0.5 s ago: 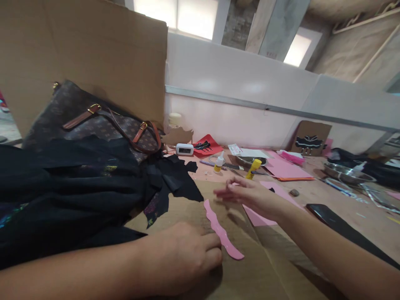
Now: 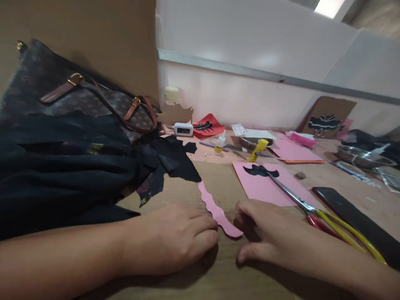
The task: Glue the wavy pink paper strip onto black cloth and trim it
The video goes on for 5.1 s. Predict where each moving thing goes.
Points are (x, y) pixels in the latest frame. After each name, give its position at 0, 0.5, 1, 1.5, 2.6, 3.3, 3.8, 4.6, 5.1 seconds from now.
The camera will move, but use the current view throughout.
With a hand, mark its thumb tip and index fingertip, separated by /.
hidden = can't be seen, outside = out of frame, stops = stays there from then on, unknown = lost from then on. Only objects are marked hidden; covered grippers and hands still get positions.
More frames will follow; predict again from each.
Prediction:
wavy pink paper strip: (217, 213) (210, 208) (210, 210) (206, 213) (205, 214) (207, 217) stops
black cloth scrap with glitter print: (150, 183) (150, 183) (150, 183) (150, 183) (150, 183) (150, 183) (150, 183) (142, 175) (105, 106)
left hand: (210, 241)/(214, 239) (208, 252)/(215, 242) (212, 256)/(217, 243) (210, 260)/(215, 252) (217, 275)/(227, 255) (175, 166)/(173, 164) (168, 162)/(170, 161) (155, 157)/(153, 150) (118, 68)/(136, 90)
right hand: (236, 258)/(244, 231) (226, 242)/(224, 215) (224, 234)/(223, 219) (227, 225)/(223, 219) (228, 222)/(224, 217) (229, 219)/(225, 206) (232, 209)/(227, 198) (230, 199)/(229, 193) (249, 176)/(241, 164)

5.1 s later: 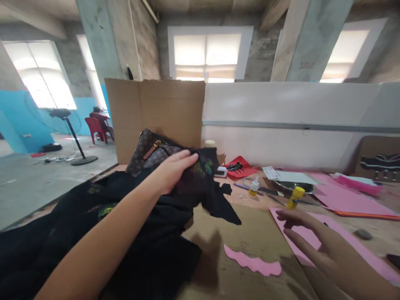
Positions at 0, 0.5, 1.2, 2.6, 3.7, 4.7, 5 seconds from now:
black cloth scrap with glitter print: (199, 179) outside (265, 294) (262, 274) (261, 297) (255, 296) (258, 299)
left hand: (200, 157)/(203, 162) outside (225, 256)/(221, 267) (221, 243)/(218, 253) outside/(247, 265) outside/(228, 259) outside/(228, 261)
right hand: (285, 226)/(277, 213) outside (285, 268)/(286, 277) (285, 253)/(281, 260) outside/(252, 269) outside/(231, 260) outside/(250, 267)

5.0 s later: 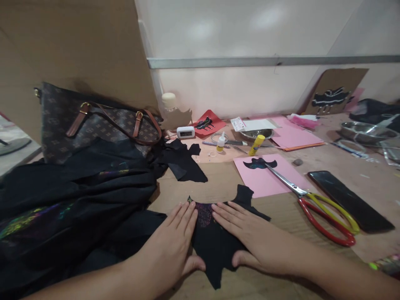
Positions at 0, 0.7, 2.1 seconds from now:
black cloth scrap with glitter print: (217, 238) (231, 236) (215, 223)
left hand: (202, 268)/(197, 213) (231, 270)/(231, 213) (191, 230)/(200, 214)
right hand: (231, 272)/(214, 214) (242, 261)/(229, 210) (218, 230)/(206, 213)

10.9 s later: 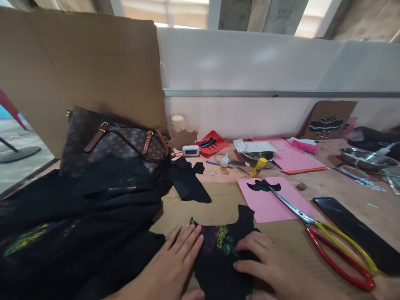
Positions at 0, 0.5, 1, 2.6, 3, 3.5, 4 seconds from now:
wavy pink paper strip: hidden hidden (224, 144) (222, 189) (219, 184) (217, 184) hidden
black cloth scrap with glitter print: (222, 254) (220, 237) (229, 137) (229, 194) (227, 188) (224, 189) (214, 187)
left hand: (199, 291)/(206, 239) (216, 274)/(216, 227) (184, 95)/(218, 130) (226, 170)/(237, 173) (237, 156)/(229, 172) (234, 150)/(228, 170) (228, 150)/(228, 159)
right hand: (250, 297)/(236, 274) (238, 214)/(238, 220) unknown

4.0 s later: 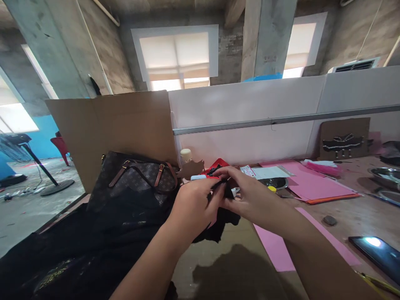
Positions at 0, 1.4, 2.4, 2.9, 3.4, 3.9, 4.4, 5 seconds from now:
wavy pink paper strip: hidden (226, 176) (245, 294) (245, 294) (245, 294) (245, 294) outside (230, 265)
black cloth scrap with glitter print: (220, 221) (231, 204) outside outside outside outside outside (247, 284)
clear bottle with cream lid: (186, 160) (186, 160) (186, 160) (187, 154) (185, 181) (181, 237) stops
left hand: (222, 185)/(225, 192) (227, 185)/(221, 198) (194, 156)/(190, 154) (196, 151)/(192, 146) unknown
right hand: (217, 197)/(212, 178) (236, 165)/(233, 172) (241, 178)/(246, 186) (231, 184)/(232, 176) (221, 222)/(224, 216) (226, 260)/(222, 243) (229, 276)/(238, 277) (242, 244)/(238, 235)

